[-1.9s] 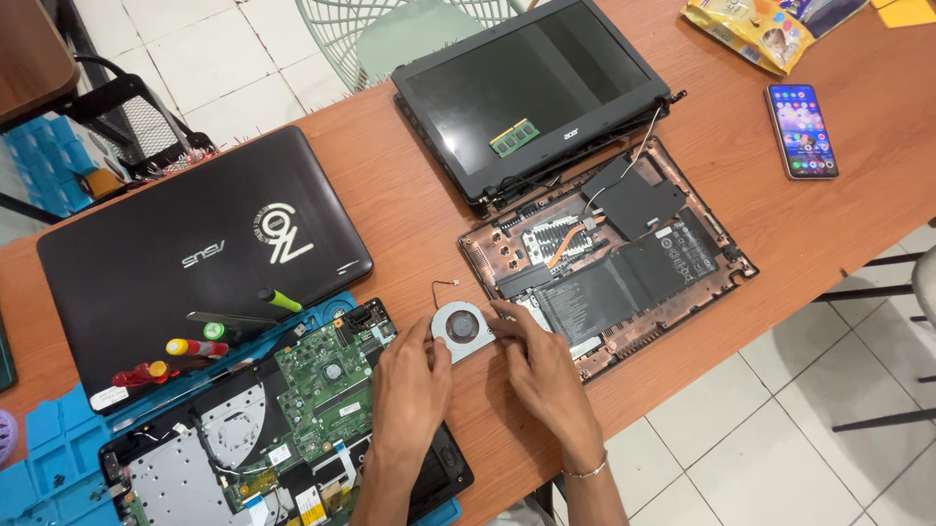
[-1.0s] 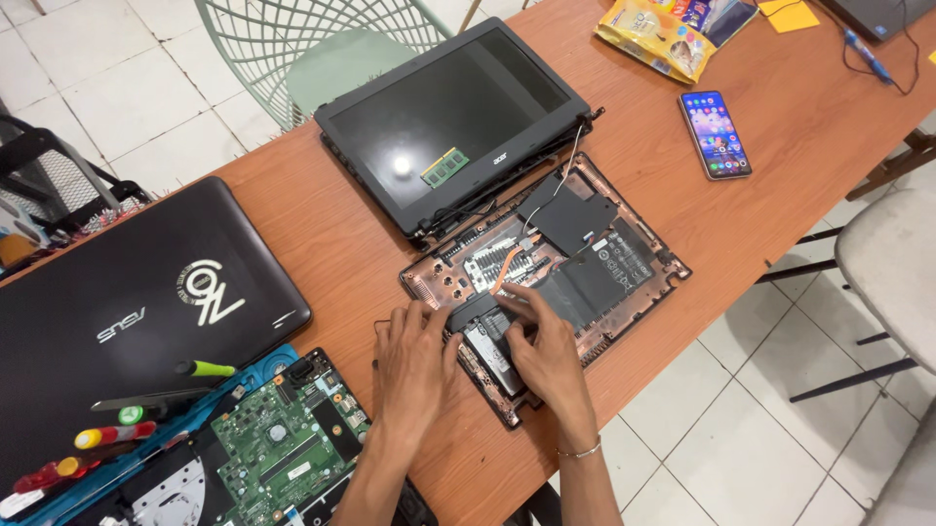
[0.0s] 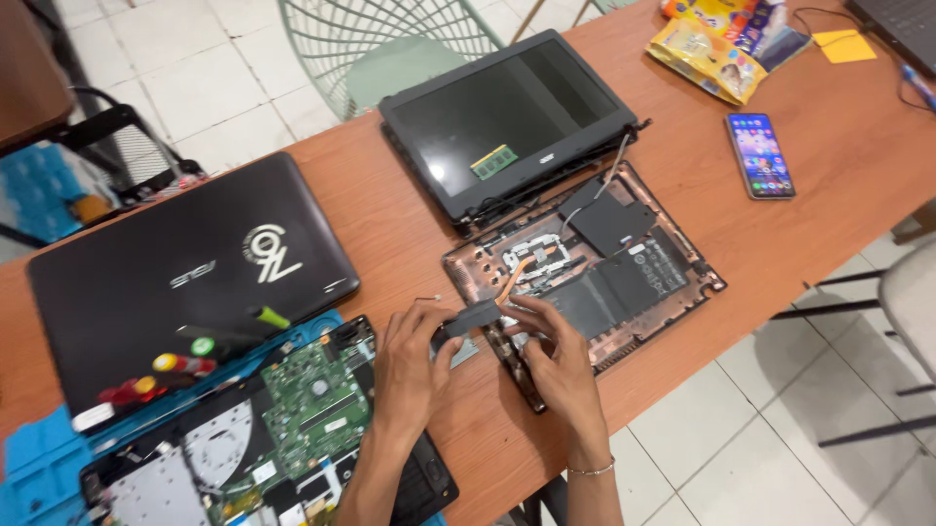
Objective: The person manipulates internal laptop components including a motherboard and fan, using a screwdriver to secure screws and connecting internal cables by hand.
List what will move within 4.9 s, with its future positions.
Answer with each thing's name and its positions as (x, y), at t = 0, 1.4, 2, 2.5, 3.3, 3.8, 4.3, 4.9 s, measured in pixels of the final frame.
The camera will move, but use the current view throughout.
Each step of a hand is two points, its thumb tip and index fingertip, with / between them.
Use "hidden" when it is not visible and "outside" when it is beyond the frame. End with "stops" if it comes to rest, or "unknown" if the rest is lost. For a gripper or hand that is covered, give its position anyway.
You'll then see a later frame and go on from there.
copper heat pipe with black heatsink: (502, 297) (271, 454) (273, 445) (264, 449) (266, 429) (268, 417) (274, 420) (266, 410)
left hand: (459, 343)/(453, 316) (234, 516)/(220, 487) (237, 506)/(226, 476) (225, 508)/(219, 483) (233, 455)/(227, 429) (248, 443)/(217, 409) (269, 459)/(246, 426) (243, 442)/(232, 410)
right hand: (531, 343)/(511, 297) (345, 371)/(343, 360) (347, 366)/(343, 357) (346, 366)/(344, 356) (350, 373)/(357, 368) (355, 363)/(369, 365) (356, 360)/(369, 362) (358, 381)/(367, 376)

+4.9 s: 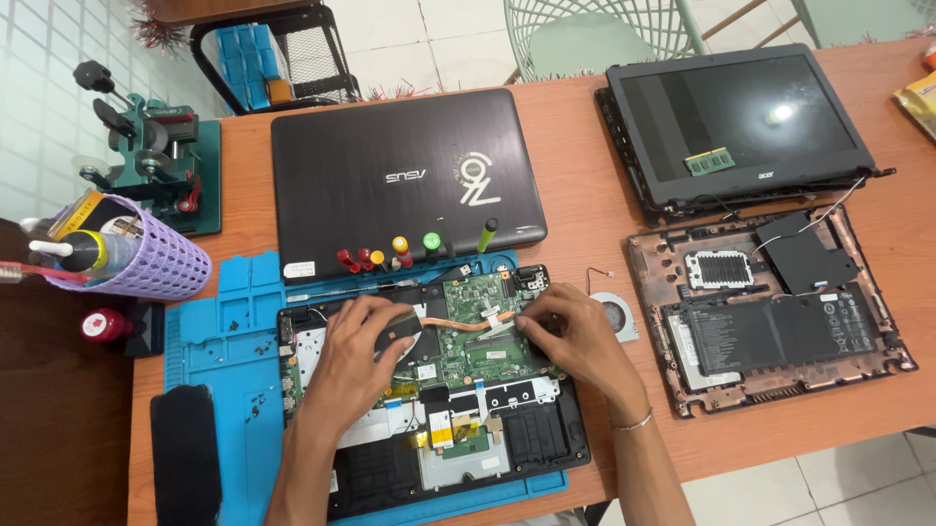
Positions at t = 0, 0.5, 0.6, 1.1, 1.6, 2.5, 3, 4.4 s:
left hand: (409, 342)/(406, 311) (409, 327)/(408, 297) (408, 323)/(408, 294) (411, 326)/(410, 294) (411, 323)/(407, 293) (398, 325)/(393, 295) (375, 322)/(367, 298) (361, 309)/(361, 294)
right hand: (519, 325)/(525, 323) (513, 327)/(523, 320) (511, 328)/(523, 321) (514, 327)/(512, 310) stops

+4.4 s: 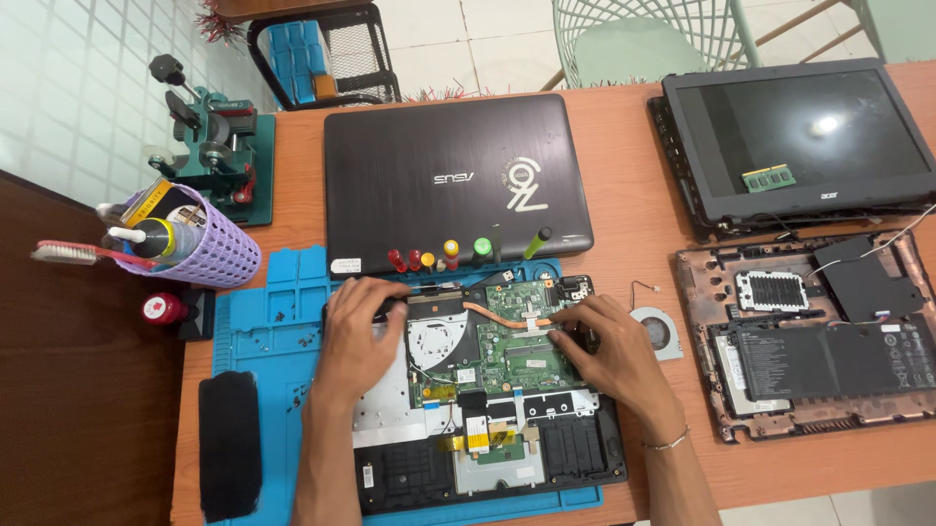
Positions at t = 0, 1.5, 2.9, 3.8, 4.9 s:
left hand: (405, 306)/(406, 292) (416, 314)/(420, 296) (423, 316)/(425, 297) (419, 314)/(424, 296) (445, 301)/(426, 293)

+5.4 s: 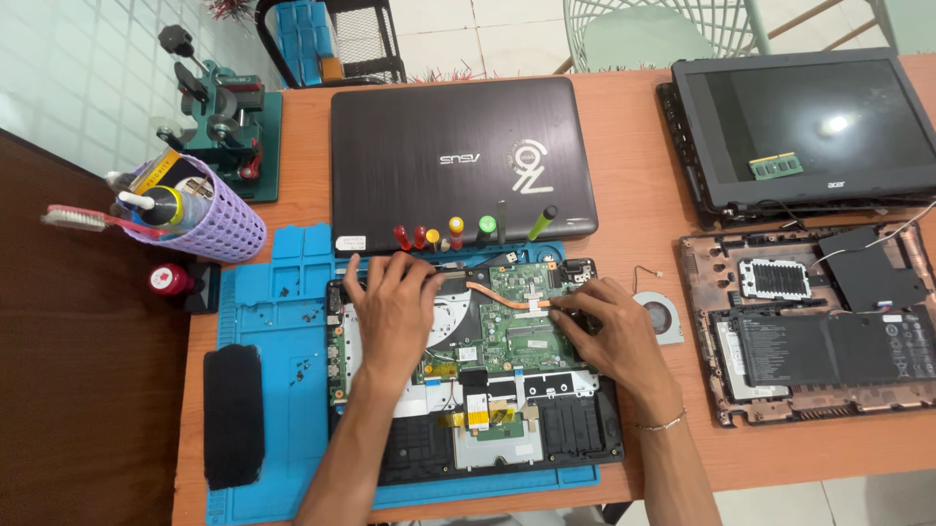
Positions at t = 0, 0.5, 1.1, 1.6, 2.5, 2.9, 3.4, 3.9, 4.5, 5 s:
left hand: (442, 279)/(432, 273) (440, 293)/(441, 276) (442, 330)/(442, 323) (438, 365)/(439, 359) (433, 360)/(433, 354) (432, 358)/(433, 353) (488, 348)/(476, 351) (608, 348)/(612, 328) (615, 351)/(629, 328) (563, 284)/(562, 270)
right hand: (555, 318)/(558, 302) (558, 316)/(558, 299) (548, 325)/(548, 307) (493, 367)/(489, 350) (479, 370)/(477, 354) (481, 373)/(479, 356) (546, 352)/(557, 349) (651, 355)/(680, 321) (652, 361)/(678, 322) (613, 311)/(621, 296)

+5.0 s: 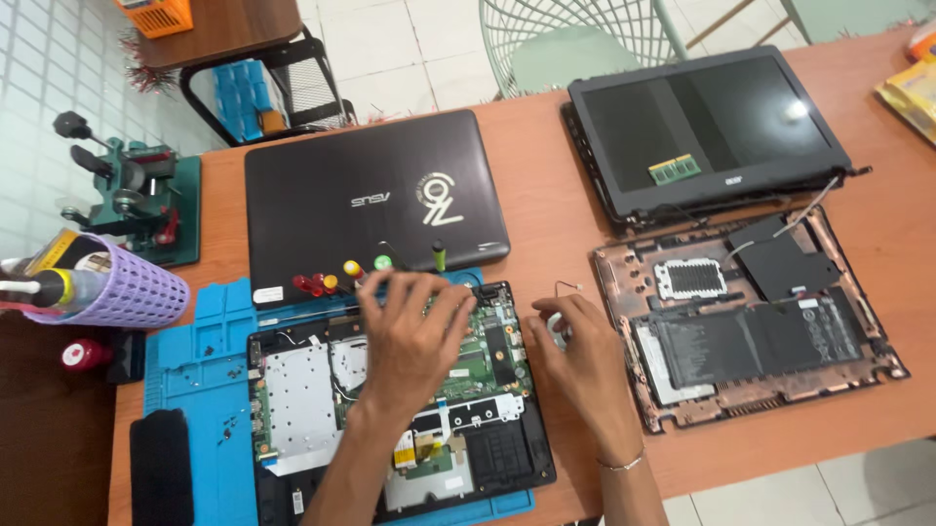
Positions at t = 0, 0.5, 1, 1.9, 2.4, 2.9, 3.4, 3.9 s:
lime-green screwdriver with black cap: (439, 259) hidden hidden (361, 274) (181, 379) (176, 409) (168, 425) (156, 446)
left hand: (472, 302)/(467, 289) (450, 255)/(447, 240) (441, 248)/(441, 235) (351, 286)/(339, 265) (162, 374)/(146, 364) (151, 407)/(150, 393) (139, 422)/(138, 410) (128, 443)/(131, 429)
right hand: (533, 321)/(540, 305) (469, 290)/(473, 269) (468, 293)/(480, 266) (432, 316)/(434, 283) (320, 377)/(310, 342) (273, 401)/(265, 369) (258, 423)/(250, 402) (255, 434)/(247, 416)

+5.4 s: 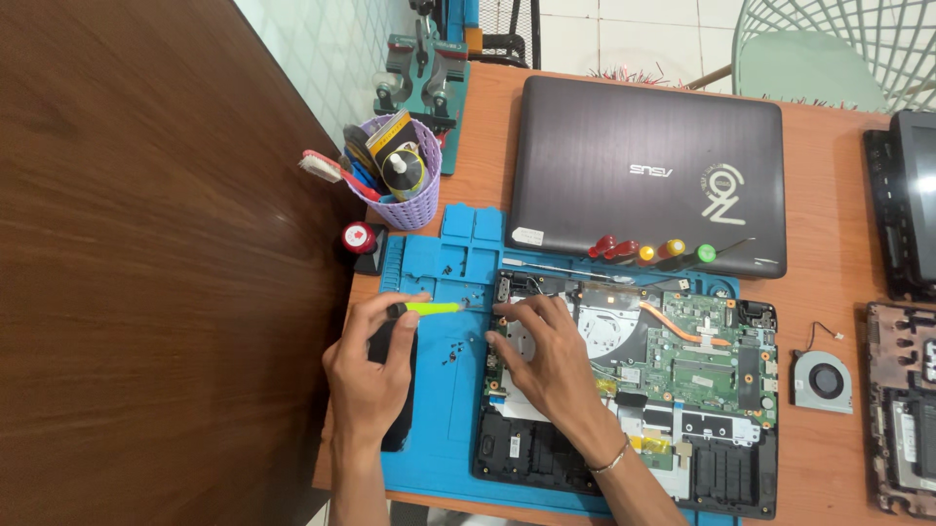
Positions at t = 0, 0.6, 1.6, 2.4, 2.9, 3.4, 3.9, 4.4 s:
lime-green screwdriver with black cap: (433, 308) (490, 323) (667, 333) (711, 329) (713, 326) stops
tiny black screw: (487, 308) (542, 331) hidden (721, 351) stops
left hand: (414, 314)/(405, 297) (469, 322)/(456, 307) (664, 342)/(658, 312) (716, 344)/(710, 315) (717, 341)/(713, 314) (719, 342)/(713, 313) stops
right hand: (489, 339)/(498, 312) (534, 341)/(537, 333) (658, 364)/(680, 341) (702, 361)/(704, 348) stops

